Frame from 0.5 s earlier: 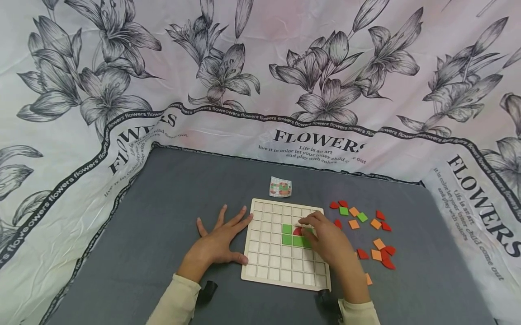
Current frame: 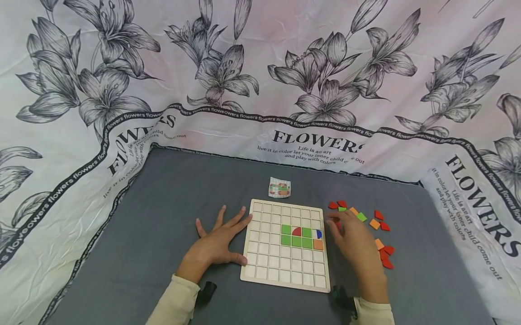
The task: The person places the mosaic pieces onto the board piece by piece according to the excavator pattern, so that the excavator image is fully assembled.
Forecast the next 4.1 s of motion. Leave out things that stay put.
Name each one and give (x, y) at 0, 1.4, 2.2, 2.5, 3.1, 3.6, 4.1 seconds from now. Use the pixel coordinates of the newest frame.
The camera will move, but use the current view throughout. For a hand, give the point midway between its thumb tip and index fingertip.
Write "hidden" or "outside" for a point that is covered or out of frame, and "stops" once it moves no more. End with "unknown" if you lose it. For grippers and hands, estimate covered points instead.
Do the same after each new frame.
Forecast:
red quarter-circle tile: hidden (360, 255) (293, 246) (284, 250) stops
right hand: (331, 219) (361, 254) (300, 248) (289, 251) (286, 253) (286, 255) (298, 246)

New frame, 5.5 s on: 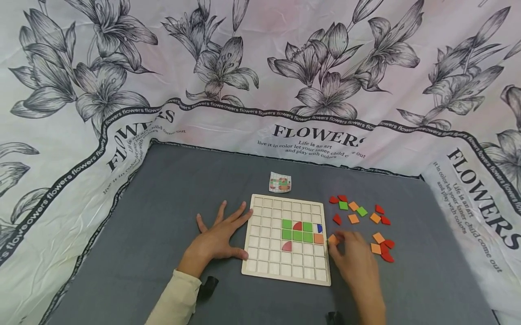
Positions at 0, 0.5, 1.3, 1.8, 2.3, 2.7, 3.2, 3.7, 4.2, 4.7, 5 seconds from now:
orange square tile: (333, 240) (305, 242) (297, 247) stops
orange square tile: (365, 272) (365, 272) (365, 272) (365, 272) (361, 270) (357, 268) (353, 265) (317, 250) (309, 249) stops
right hand: (335, 238) (306, 243) (298, 248) (305, 246) (346, 249) (365, 264) (352, 261) (315, 249) (310, 250) stops

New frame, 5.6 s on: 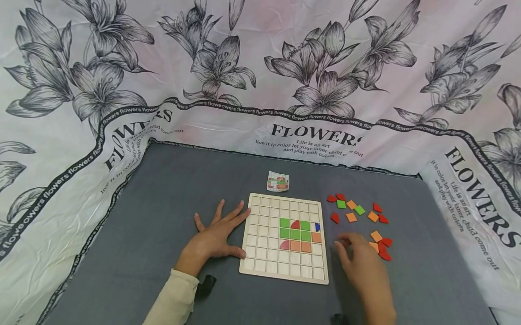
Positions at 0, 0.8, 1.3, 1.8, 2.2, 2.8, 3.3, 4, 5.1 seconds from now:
red quarter-circle tile: (387, 242) (387, 242) (390, 244) (389, 249) (387, 250) (325, 241) (317, 248) stops
right hand: (339, 241) (396, 245) (390, 244) (392, 249) (388, 248) (327, 241) (320, 245) (319, 247) (337, 235)

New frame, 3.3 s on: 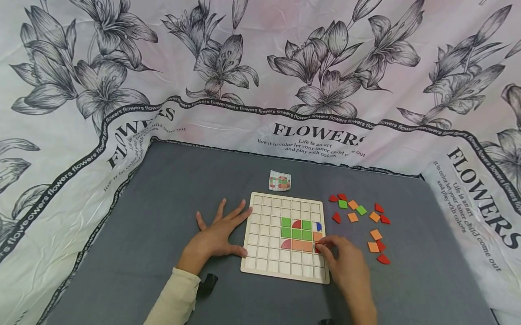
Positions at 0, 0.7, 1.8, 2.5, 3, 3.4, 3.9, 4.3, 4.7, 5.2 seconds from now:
red quarter-circle tile: (336, 218) (336, 218) (336, 218) (336, 218) (337, 220) (335, 219) (336, 224) (314, 235) (288, 248) (285, 252)
right hand: (321, 244) (320, 246) (338, 235) (345, 217) (341, 220) (337, 217) (336, 226) (314, 235) (291, 248) (289, 253)

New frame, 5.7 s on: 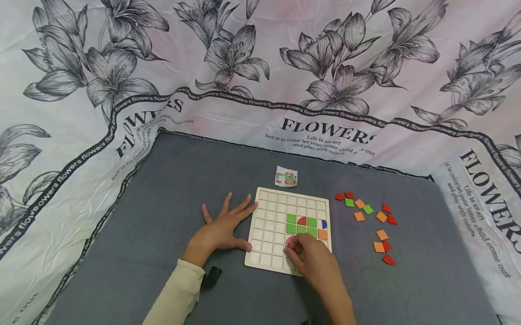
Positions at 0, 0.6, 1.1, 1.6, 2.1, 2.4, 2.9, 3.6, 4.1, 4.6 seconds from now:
orange square tile: (379, 246) (379, 246) (379, 246) (378, 246) (375, 246) (358, 243) (313, 250) (302, 253) stops
right hand: (291, 248) (318, 237) (369, 237) (381, 244) (376, 244) (362, 240) (316, 249) (304, 254) (306, 255) (316, 250)

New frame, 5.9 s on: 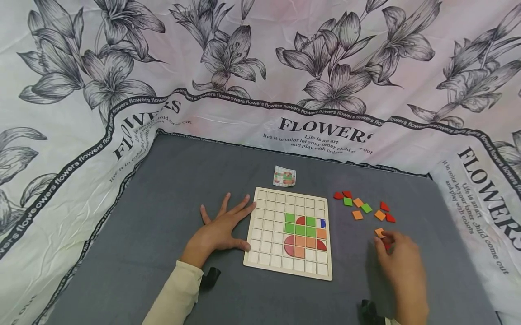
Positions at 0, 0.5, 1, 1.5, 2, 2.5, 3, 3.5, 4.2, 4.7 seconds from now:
orange square tile: (380, 233) (380, 233) (374, 230) (357, 235) (322, 248) (312, 257) stops
right hand: (382, 235) (383, 234) (379, 232) (362, 237) (329, 248) (319, 257) (316, 258) (333, 251) (387, 251) (387, 256)

